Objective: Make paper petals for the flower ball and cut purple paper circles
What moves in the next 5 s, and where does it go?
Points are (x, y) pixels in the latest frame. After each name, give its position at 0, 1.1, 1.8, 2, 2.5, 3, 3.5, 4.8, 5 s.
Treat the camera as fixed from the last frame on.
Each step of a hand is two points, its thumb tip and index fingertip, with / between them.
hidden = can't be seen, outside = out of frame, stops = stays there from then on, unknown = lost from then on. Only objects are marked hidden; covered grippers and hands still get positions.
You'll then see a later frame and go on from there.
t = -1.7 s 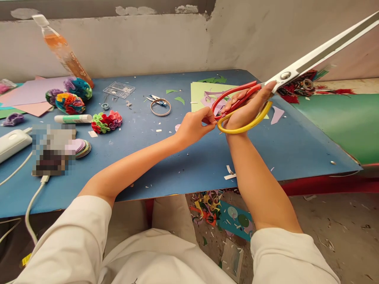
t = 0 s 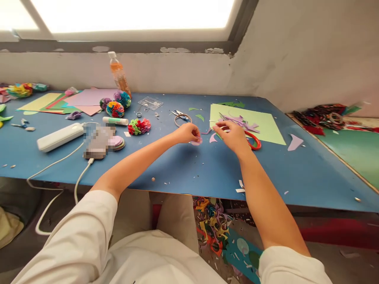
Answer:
purple paper circle: (196, 141) (129, 127) (131, 124) (131, 124) (133, 129) (132, 131) (134, 129) (131, 127) (131, 129)
left hand: (198, 141)/(198, 139) (129, 123)/(128, 125) (132, 126)/(131, 124) (131, 125)/(132, 124) (132, 127)/(134, 128) (132, 128)/(133, 130) (130, 124)/(131, 126) (131, 125)/(134, 127) (131, 126)/(134, 129)
right hand: (213, 126)/(213, 125) (128, 123)/(132, 124) (132, 124)/(135, 123) (132, 124)/(136, 123) (133, 129)/(132, 125) (134, 129)/(133, 126) (136, 125)/(138, 124) (134, 126)/(130, 124) (133, 127)/(129, 127)

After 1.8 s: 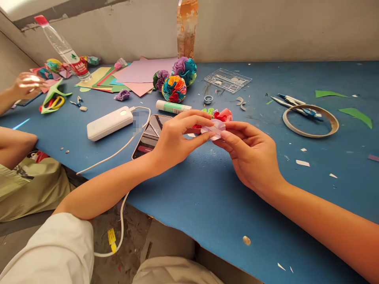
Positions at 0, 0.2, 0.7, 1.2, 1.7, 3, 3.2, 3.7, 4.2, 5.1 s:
purple paper circle: (214, 129) (215, 129) (214, 138) (214, 143) (215, 137) (213, 136) (212, 139) (212, 145) stops
left hand: (216, 133)/(216, 129) (214, 131)/(216, 128) (213, 134)/(215, 135) (216, 137)/(214, 139) (207, 127)/(206, 130) (224, 135)/(216, 134) (220, 136)/(215, 136) (215, 142)/(214, 144) (213, 139)/(214, 143) (215, 142)/(215, 143)
right hand: (220, 130)/(222, 126) (219, 129)/(224, 126) (215, 138)/(216, 132) (218, 140)/(221, 135) (222, 131)/(227, 129) (220, 133)/(213, 129) (217, 135)/(210, 134) (216, 138)/(211, 143) stops

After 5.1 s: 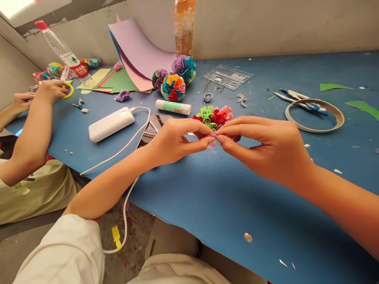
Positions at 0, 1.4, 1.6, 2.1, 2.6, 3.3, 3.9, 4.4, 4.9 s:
purple paper circle: (212, 141) (214, 137) (212, 129) (215, 139) (217, 136) (211, 132) (213, 138) (211, 142) (211, 146)
left hand: (215, 140)/(215, 142) (219, 136)/(215, 136) (215, 126)/(210, 126) (225, 137)/(218, 134) (221, 137)/(219, 132) (210, 129)/(212, 129) (216, 136)/(214, 134) (207, 143)/(211, 145) (210, 145)/(211, 146)
right hand: (218, 135)/(213, 141) (220, 130)/(221, 137) (238, 117)/(239, 122) (225, 131)/(225, 135) (230, 121)/(231, 130) (228, 136)/(215, 139) (219, 131)/(214, 135) (221, 138)/(214, 139) (221, 138)/(213, 144)

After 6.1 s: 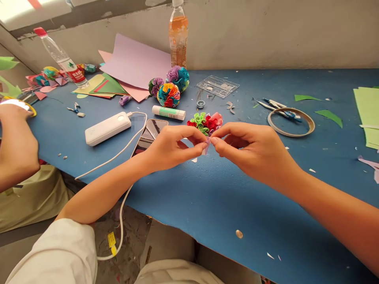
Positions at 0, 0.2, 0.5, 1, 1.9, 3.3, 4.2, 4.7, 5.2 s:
purple paper circle: (207, 146) (205, 125) (201, 133) (206, 142) (203, 146) (201, 138) (202, 137) (202, 144) (200, 135)
small white tape backing strip: hidden (219, 125) (227, 120) stops
left hand: (207, 146)/(207, 147) (202, 128)/(200, 127) (195, 126)/(204, 123) (203, 137)/(203, 137) (198, 139)/(203, 142) (196, 132)/(196, 128) (199, 128)/(199, 129) (196, 138)/(195, 142) (193, 133)/(191, 135)
right hand: (210, 138)/(212, 148) (227, 120)/(227, 127) (235, 114)/(233, 108) (206, 138)/(205, 140) (202, 141)/(200, 146) (202, 138)/(201, 137) (203, 132)/(206, 132) (210, 137)/(204, 140) (208, 133)/(207, 132)

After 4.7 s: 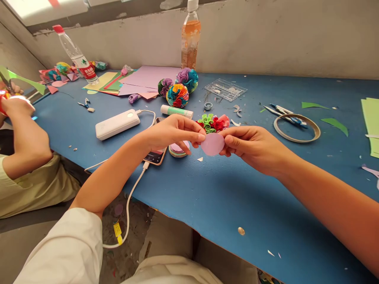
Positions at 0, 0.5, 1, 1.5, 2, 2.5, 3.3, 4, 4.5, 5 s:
purple paper circle: (212, 144) (211, 135) (179, 142) (178, 143) (178, 145) hidden hidden hidden hidden hidden
stack of multicolored paper circles: (178, 149) (178, 149) (178, 149) (178, 149) (178, 149) (194, 165) (312, 280) hidden outside hidden
left hand: (206, 137)/(205, 141) (204, 133)/(202, 134) (166, 137)/(172, 139) (168, 142)/(170, 144) (170, 150)/(175, 145) unknown
right hand: (221, 137)/(214, 140) (218, 133)/(216, 133) (193, 145)/(184, 150) (187, 154)/(183, 154) (188, 155)/(182, 156) (197, 150)/(184, 150) unknown

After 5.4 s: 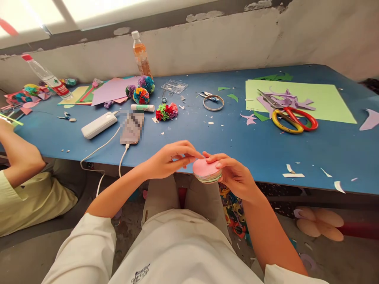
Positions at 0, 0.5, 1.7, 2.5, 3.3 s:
large scissors with red and yellow handles: (284, 110) (284, 110) (282, 107) (263, 84) (211, 113)
stack of multicolored paper circles: (207, 170) (209, 166) (179, 107) (176, 101) (177, 96)
left hand: (195, 161)/(204, 160) (188, 128)/(190, 128) (186, 108)/(184, 104) (179, 99)/(179, 100) (180, 93)/(177, 99)
right hand: (217, 173)/(216, 167) (219, 169)/(215, 157) (270, 110)/(293, 114) (250, 89)/(253, 96) (219, 121)/(197, 128)

